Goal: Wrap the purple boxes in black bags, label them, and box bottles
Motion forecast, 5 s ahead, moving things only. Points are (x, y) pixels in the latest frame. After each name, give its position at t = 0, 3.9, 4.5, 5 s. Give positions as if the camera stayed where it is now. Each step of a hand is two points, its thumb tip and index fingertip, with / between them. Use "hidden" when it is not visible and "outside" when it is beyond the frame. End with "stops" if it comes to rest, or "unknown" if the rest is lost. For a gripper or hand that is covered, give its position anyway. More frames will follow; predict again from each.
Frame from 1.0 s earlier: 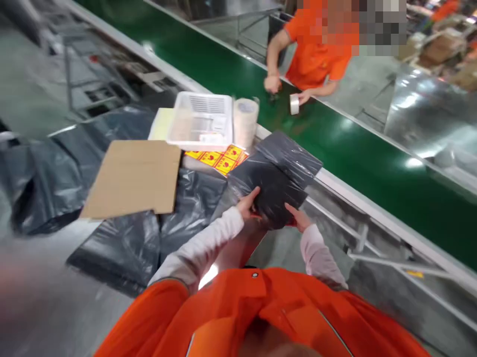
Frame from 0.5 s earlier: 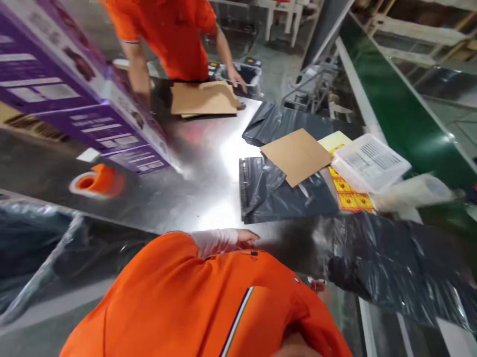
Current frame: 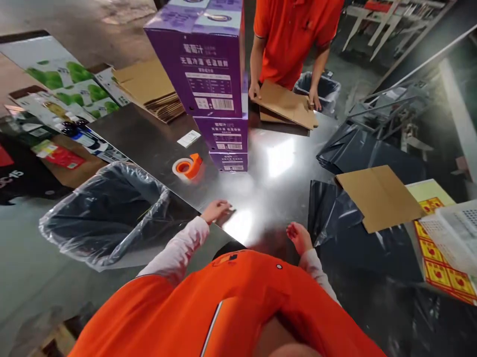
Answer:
purple juice box: (201, 55) (261, 214) (262, 206) (251, 197)
orange tape dispenser: (188, 167) (187, 189) (194, 183) (190, 197)
left hand: (236, 202)/(230, 205) (191, 196)/(192, 189) (196, 210)/(204, 196) (193, 219)/(193, 200)
right hand: (292, 221)/(294, 226) (260, 230)/(272, 228) (233, 240)/(241, 223) (217, 215)/(223, 203)

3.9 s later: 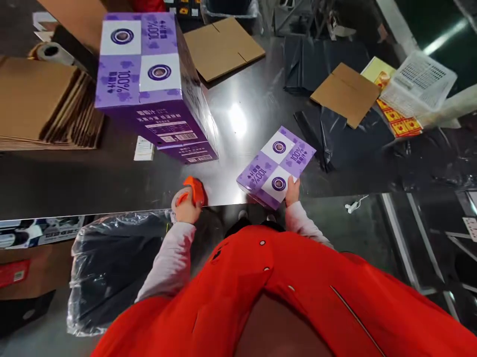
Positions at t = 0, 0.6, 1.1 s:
purple juice box: (277, 167) (277, 165) (264, 166)
orange tape dispenser: (190, 195) (202, 186) (210, 201)
left hand: (205, 195)/(199, 190) (227, 200)/(223, 185) (230, 209)/(216, 195)
right hand: (290, 177)/(294, 171) (272, 200)/(269, 184) (245, 192)/(242, 180)

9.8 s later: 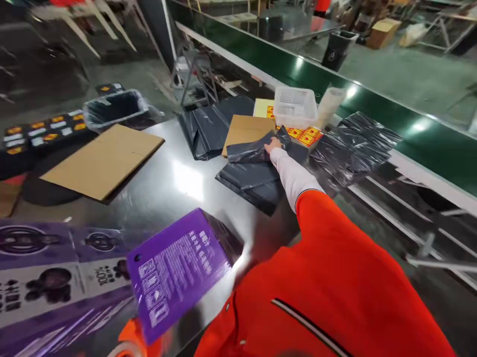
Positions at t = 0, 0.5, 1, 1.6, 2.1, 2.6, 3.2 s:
black plastic bag: (257, 159) (257, 172) (278, 171) (266, 170) (286, 159) (309, 170) (298, 282)
right hand: (266, 147)/(270, 140) (280, 195)/(278, 193) (268, 183)/(262, 181) (270, 186)/(267, 186) (298, 172)/(297, 167) (341, 182)/(330, 186) (347, 273)/(341, 273)

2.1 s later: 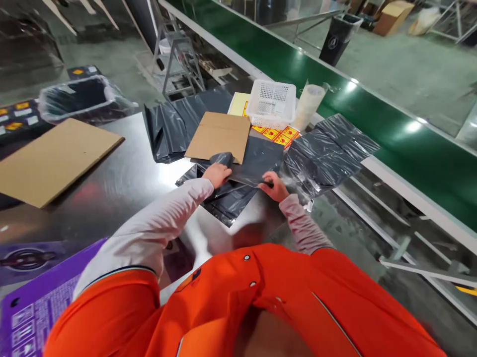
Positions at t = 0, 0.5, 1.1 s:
black plastic bag: (246, 169) (249, 193) (194, 341)
left hand: (227, 178)/(228, 176) (220, 222)/(226, 209) outside
right hand: (256, 185)/(257, 179) (280, 211)/(270, 213) (259, 326)/(255, 323)

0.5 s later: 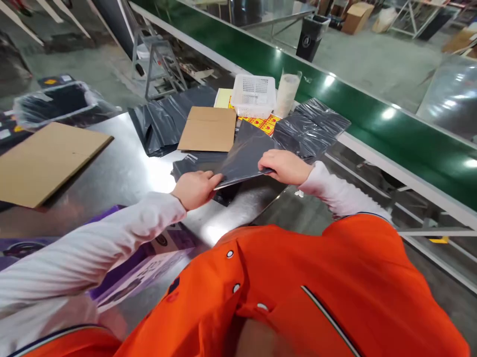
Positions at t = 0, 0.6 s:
black plastic bag: (238, 159) (203, 266)
left hand: (216, 187)/(220, 179) (180, 339)/(187, 333)
right hand: (266, 169)/(259, 173) (256, 253)/(253, 253)

